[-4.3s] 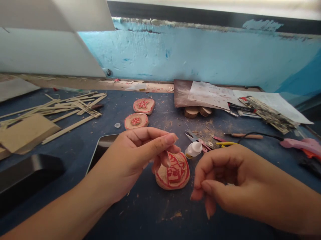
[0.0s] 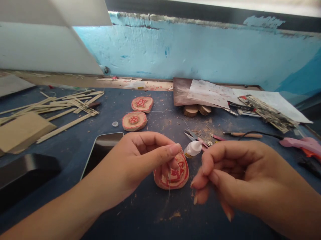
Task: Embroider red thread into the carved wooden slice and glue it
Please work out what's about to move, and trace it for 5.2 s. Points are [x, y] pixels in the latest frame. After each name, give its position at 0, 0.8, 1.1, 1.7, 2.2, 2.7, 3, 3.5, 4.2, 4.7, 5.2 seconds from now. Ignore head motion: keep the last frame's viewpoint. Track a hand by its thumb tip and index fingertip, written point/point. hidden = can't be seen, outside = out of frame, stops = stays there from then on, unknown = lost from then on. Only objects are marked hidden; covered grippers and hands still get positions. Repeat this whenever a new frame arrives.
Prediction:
thin pale thread: [169, 180] [169, 181] [169, 181] [182, 160] [179, 160] stops
left hand: [183, 149]/[181, 157] [183, 149]/[181, 157] [184, 150]/[181, 159] [201, 163]/[191, 171] [196, 160]/[192, 161] [191, 161]/[188, 159] [190, 162]/[187, 161] [191, 159]/[188, 158] [191, 159]/[187, 159] stops
right hand: [195, 191]/[202, 188] [189, 177]/[197, 184] [192, 177]/[198, 182] [189, 184]/[197, 172] [194, 200]/[205, 174] [196, 205]/[198, 170] [190, 194]/[190, 169] [192, 187]/[190, 163] [193, 213]/[190, 166] [191, 190]/[186, 164] [195, 181]/[191, 162]

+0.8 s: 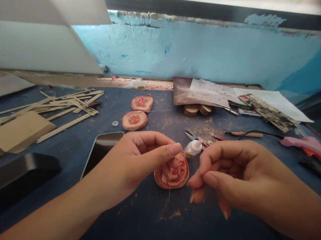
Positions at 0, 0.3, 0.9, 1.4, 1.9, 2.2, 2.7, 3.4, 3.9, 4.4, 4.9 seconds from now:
thin pale thread: [170, 180] [170, 180] [182, 159] [179, 160] stops
left hand: [183, 148]/[181, 157] [185, 149]/[182, 158] [202, 163]/[192, 170] [197, 159]/[193, 161] [192, 160]/[189, 159] [191, 161]/[188, 160] [192, 158]/[189, 157] [192, 158]/[188, 159] [193, 158]/[188, 160] stops
right hand: [190, 176]/[197, 183] [193, 177]/[198, 181] [189, 183]/[198, 172] [195, 200]/[206, 174] [196, 204]/[199, 170] [191, 194]/[190, 168] [193, 186]/[191, 162] [194, 213]/[191, 165] [192, 189]/[187, 163] [196, 180]/[192, 161] [194, 193]/[195, 177]

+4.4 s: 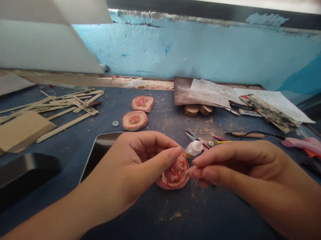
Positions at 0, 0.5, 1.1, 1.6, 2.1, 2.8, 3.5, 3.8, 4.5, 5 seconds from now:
thin pale thread: [180, 159] [180, 159] [178, 159] [179, 159] [178, 159] [184, 163] [191, 171] [187, 167] [175, 157] [191, 167]
left hand: [193, 157]/[187, 160] [195, 157]/[188, 158] [191, 156]/[186, 157] [193, 156]/[187, 157] [190, 155]/[187, 157] [210, 190]/[197, 171] [201, 189]/[192, 181] [214, 190]/[195, 185] [205, 185]/[200, 170] [197, 175]/[205, 186]
right hand: [197, 182]/[193, 162] [195, 195]/[197, 178] [195, 187]/[194, 173] [199, 183]/[198, 165] [197, 189]/[200, 163] [187, 183]/[193, 175] [184, 188]/[190, 182] [191, 191]/[196, 187] [190, 168]/[190, 186] [190, 161]/[189, 184]

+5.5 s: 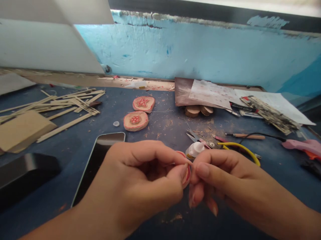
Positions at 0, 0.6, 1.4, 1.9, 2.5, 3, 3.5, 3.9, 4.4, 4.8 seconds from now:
thin pale thread: [191, 165] [177, 161] [178, 152] [184, 159] [192, 170] [189, 162] [185, 163] [182, 167] [187, 160] [186, 162]
left hand: [197, 173]/[195, 174] [199, 187]/[192, 174] [184, 149]/[181, 146] [196, 173]/[187, 169] [201, 187]/[211, 190] [198, 181]/[194, 174] [200, 184]/[206, 176] [191, 178]/[194, 183] [191, 167]/[191, 163] [196, 180]/[194, 176]
right hand: [190, 165]/[188, 189] [193, 182]/[193, 185] [190, 186]/[181, 200] [195, 201]/[206, 185] [185, 183]/[195, 177] [198, 158]/[189, 169] [190, 169]/[183, 168] [190, 182]/[172, 172] [194, 166]/[187, 160] [191, 173]/[183, 162]

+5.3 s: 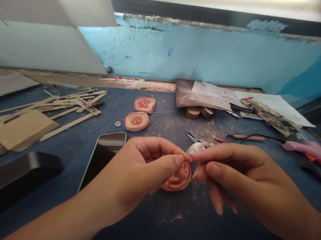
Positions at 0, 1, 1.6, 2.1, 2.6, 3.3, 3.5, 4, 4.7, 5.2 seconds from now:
thin pale thread: [190, 159] [200, 167] [197, 164] [190, 152] [198, 164] [196, 160] [195, 163] [193, 160] [185, 158] [183, 159]
left hand: [194, 164]/[187, 165] [204, 172]/[206, 192] [201, 166]/[204, 186] [193, 152]/[194, 150] [199, 168]/[205, 176] [197, 162]/[200, 167] [198, 162]/[200, 162] [206, 170]/[205, 162] [196, 166]/[194, 163] [201, 180]/[196, 166]
right hand: [197, 166]/[188, 162] [205, 167]/[211, 186] [196, 160]/[198, 168] [203, 149]/[198, 158] [196, 163]/[199, 172] [195, 164]/[199, 160] [197, 163]/[199, 171] [197, 156]/[190, 167] [195, 175]/[183, 166] [193, 174]/[181, 164]

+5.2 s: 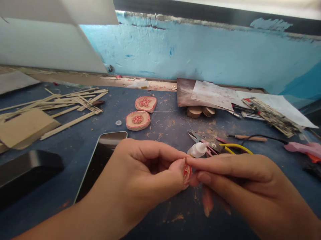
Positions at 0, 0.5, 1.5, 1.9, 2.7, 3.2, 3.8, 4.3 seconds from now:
thin pale thread: [186, 159] [188, 158] [190, 159] [184, 159] [188, 154] [180, 154] [189, 145] [194, 160]
left hand: [204, 181]/[199, 167] [193, 174]/[191, 166] [203, 164]/[204, 166] [195, 173]/[195, 166] [195, 159]/[191, 155] [192, 168]/[189, 163] [190, 148]/[189, 153] [203, 174]/[204, 168]
right hand: [196, 175]/[184, 165] [197, 179]/[187, 160] [198, 163]/[190, 154] [202, 173]/[180, 165] [201, 162]/[188, 155] [192, 174]/[175, 158] [203, 151]/[200, 161] [196, 154]/[193, 167]

